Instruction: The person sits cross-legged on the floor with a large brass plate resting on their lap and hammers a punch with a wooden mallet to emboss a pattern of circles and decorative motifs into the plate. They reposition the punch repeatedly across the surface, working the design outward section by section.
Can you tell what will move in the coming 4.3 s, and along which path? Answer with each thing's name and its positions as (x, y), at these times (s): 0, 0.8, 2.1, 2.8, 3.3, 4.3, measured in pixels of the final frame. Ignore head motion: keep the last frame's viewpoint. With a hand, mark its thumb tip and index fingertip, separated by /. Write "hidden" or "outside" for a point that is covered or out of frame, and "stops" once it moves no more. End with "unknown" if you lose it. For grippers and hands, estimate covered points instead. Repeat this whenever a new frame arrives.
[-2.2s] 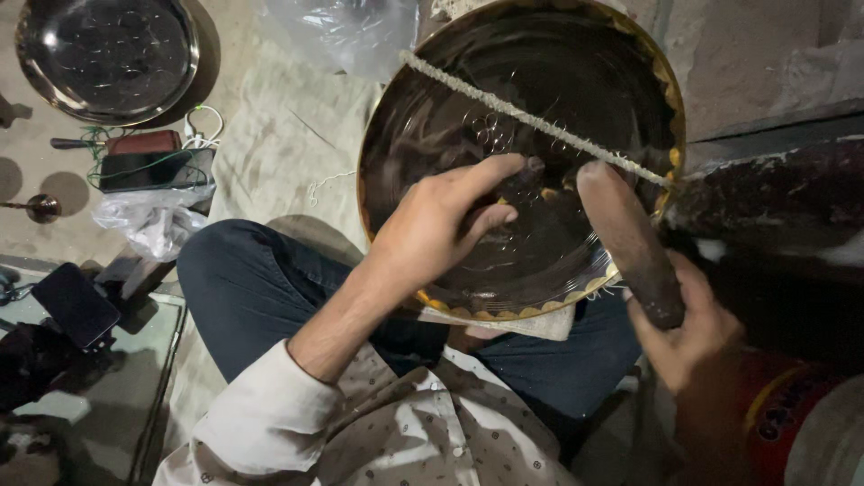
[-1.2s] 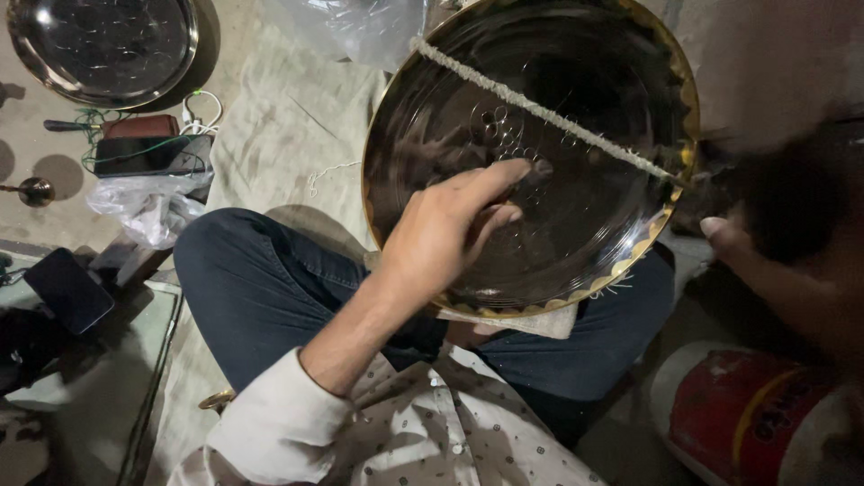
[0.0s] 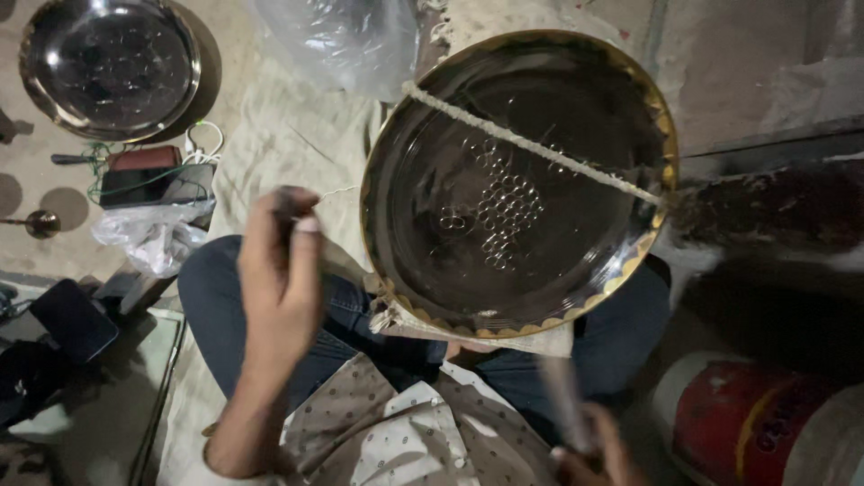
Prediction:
large dark brass plate with gold rim: (518, 184) (526, 189) (502, 206) (532, 163) (528, 173) (527, 167)
wooden mallet stick: (570, 412) (521, 406) (521, 406) (521, 406) (521, 406) (601, 397)
small metal punch: (283, 216) (429, 52) (353, 150) (373, 118) (371, 92) (537, 201)
pale rope: (532, 146) (576, 130) (503, 196) (519, 174) (544, 149) (539, 143)
left hand: (316, 220)/(313, 199) (475, 79)/(494, 18) (383, 161)/(366, 132) (414, 152)/(387, 87) (411, 106)/(384, 67) (519, 239)/(535, 197)
right hand: (558, 437)/(587, 393) (630, 193)/(645, 173) (612, 221)/(628, 197) (622, 213)/(660, 179) (625, 208)/(684, 162) (628, 421)/(630, 402)

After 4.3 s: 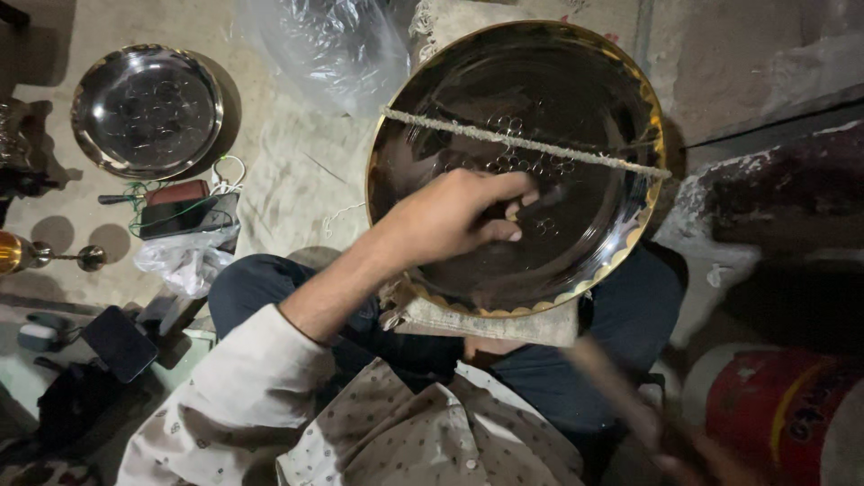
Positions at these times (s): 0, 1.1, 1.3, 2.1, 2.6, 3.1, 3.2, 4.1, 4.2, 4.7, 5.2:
wooden mallet stick: (626, 398) (626, 216) (679, 172) (684, 305) (623, 314) (627, 316) (715, 337) (695, 219) (663, 215) (701, 201) (623, 207)
small metal punch: (535, 201) (485, 208) (487, 200) (563, 216) (572, 256) (571, 256) (570, 246) (533, 205) (535, 204) (531, 210) (481, 195)
left hand: (520, 238)/(532, 197) (501, 223)/(492, 194) (498, 219)/(485, 188) (535, 241)/(572, 203) (531, 260)/(579, 247) (533, 258)/(573, 248) (534, 251)/(574, 234) (518, 234)/(527, 196) (520, 233)/(528, 198) (512, 237)/(523, 198) (500, 220)/(482, 179)
right hand: (658, 423)/(659, 404) (700, 268)/(721, 235) (702, 263)/(722, 227) (615, 368)/(643, 346) (574, 375)/(620, 337) (592, 365)/(637, 330) (605, 361)/(619, 361) (675, 299)/(703, 262) (673, 298)/(703, 257) (670, 292)/(687, 276) (686, 254)/(704, 183)

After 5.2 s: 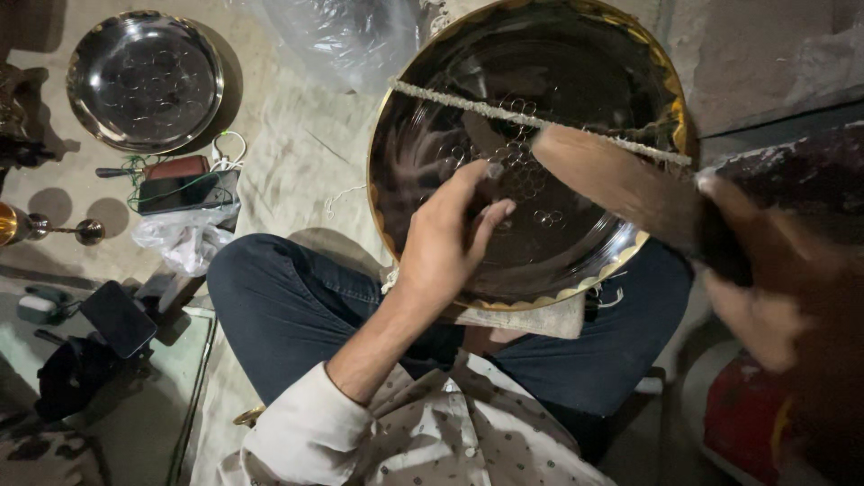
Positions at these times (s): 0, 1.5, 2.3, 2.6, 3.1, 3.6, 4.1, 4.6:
wooden mallet stick: (641, 197) (678, 318) (614, 320) (644, 318) (622, 319) (657, 346) (717, 337) (704, 298)
small metal punch: (489, 180) (574, 234) (567, 257) (562, 204) (565, 243) (555, 267) (563, 232) (563, 227)
left hand: (508, 206)/(491, 163) (541, 249)/(594, 220) (530, 244)/(593, 249) (533, 243)/(578, 204) (523, 250)/(573, 234) (517, 246)/(563, 261) (526, 248)/(570, 223) (525, 241)/(565, 215)
right hand: (699, 248)/(724, 175) (610, 358)/(651, 338) (559, 368)/(610, 334) (565, 369)/(610, 344) (555, 370)/(606, 335) (565, 362)/(622, 347) (602, 353)/(620, 359) (613, 333)/(695, 296)

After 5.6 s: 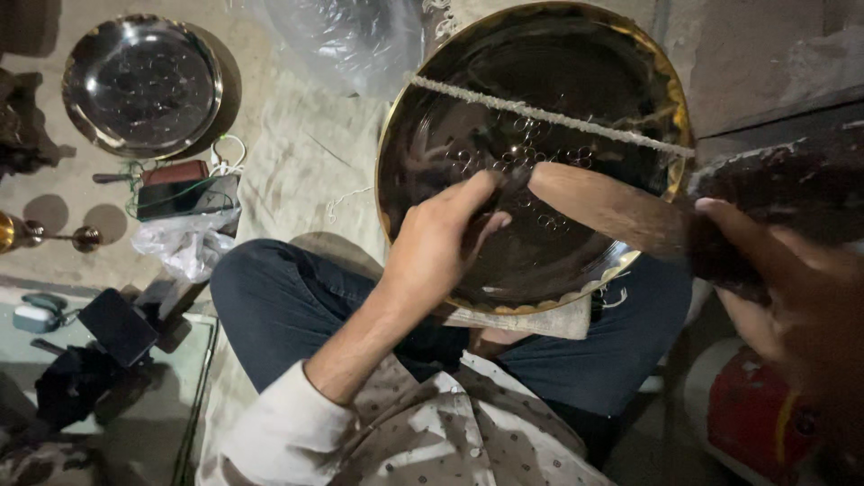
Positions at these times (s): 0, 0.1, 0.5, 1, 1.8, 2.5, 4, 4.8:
wooden mallet stick: (645, 223) (677, 221) (685, 256) (749, 175) (641, 200) (710, 162) (664, 298) (630, 179)
small metal punch: (508, 185) (471, 180) (503, 189) (507, 190) (488, 184) (516, 193) (516, 183) (512, 185)
left hand: (506, 213)/(497, 176) (499, 203)/(482, 165) (507, 221)/(503, 166) (499, 223)/(507, 176) (503, 217)/(489, 169) (513, 225)/(517, 177) (524, 226)/(530, 164) (514, 221)/(514, 172)
right hand: (698, 282)/(700, 209) (712, 301)/(733, 224) (672, 330)/(708, 269) (798, 187)/(797, 180) (679, 280)/(684, 216) (702, 262)/(715, 193) (599, 353)/(632, 328) (705, 245)/(694, 197)

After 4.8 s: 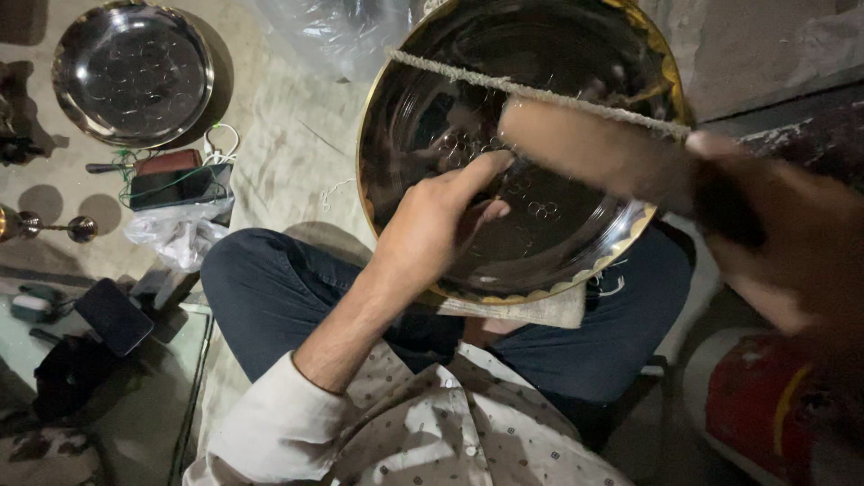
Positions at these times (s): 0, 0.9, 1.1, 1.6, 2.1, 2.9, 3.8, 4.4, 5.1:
large dark brass plate with gold rim: (521, 142) (521, 142) (521, 142) (521, 142) (521, 142) (521, 142) (521, 142) (534, 158) (531, 157)
wooden mallet stick: (628, 165) (612, 151) (614, 175) (704, 76) (654, 170) (701, 298) (663, 275) (775, 156) (687, 276)
small metal punch: (505, 171) (464, 194) (466, 207) (468, 188) (500, 195) (570, 221) (506, 134) (510, 161) (604, 213)
left hand: (508, 208)/(507, 158) (490, 209)/(472, 178) (493, 207)/(473, 175) (500, 203)/(470, 172) (518, 211)/(516, 170) (535, 233)/(586, 205) (492, 171)/(516, 122) (524, 206)/(519, 151) (567, 232)/(617, 198)
right hand: (705, 233)/(694, 183) (716, 200)/(705, 151) (728, 207)/(725, 154) (730, 169)/(712, 121) (717, 192)/(728, 145) (635, 333)/(671, 300) (588, 329)/(629, 298) (641, 222)/(695, 197) (629, 340)/(685, 300)

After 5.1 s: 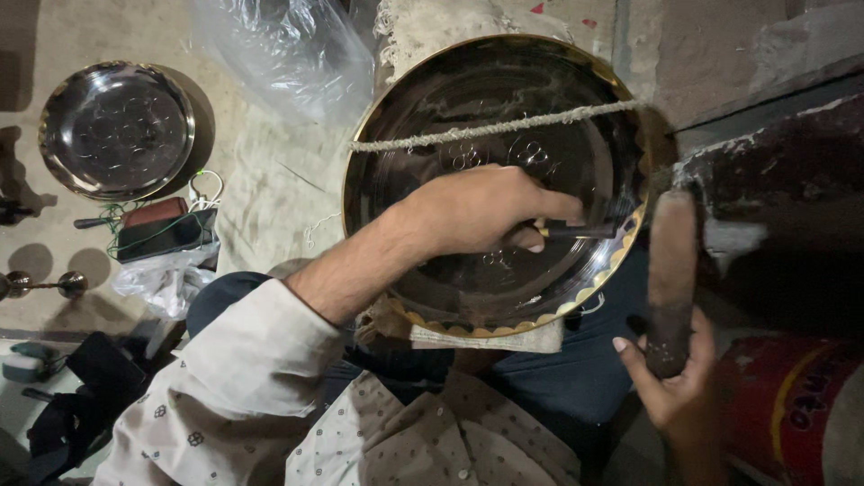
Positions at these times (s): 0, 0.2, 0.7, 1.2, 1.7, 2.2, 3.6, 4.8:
wooden mallet stick: (671, 283) (730, 297) (704, 297) (671, 205) (699, 163) (627, 165) (629, 173) (593, 184)
small metal punch: (578, 231) (578, 231) (569, 224) (554, 203) (535, 198) (501, 202) (513, 202) (477, 226)
left hand: (544, 252)/(589, 216) (546, 252)/(591, 219) (541, 240)/(576, 208) (533, 233)/(549, 191) (524, 230)/(527, 189) (512, 235)/(502, 192) (516, 233)/(506, 193) (503, 236)/(482, 220)
right hand: (622, 352)/(672, 308) (632, 340)/(662, 328) (650, 318)/(704, 275) (684, 283)/(692, 238) (695, 259)/(717, 210) (693, 244)/(679, 193) (707, 221)/(681, 175) (695, 211)/(657, 181)

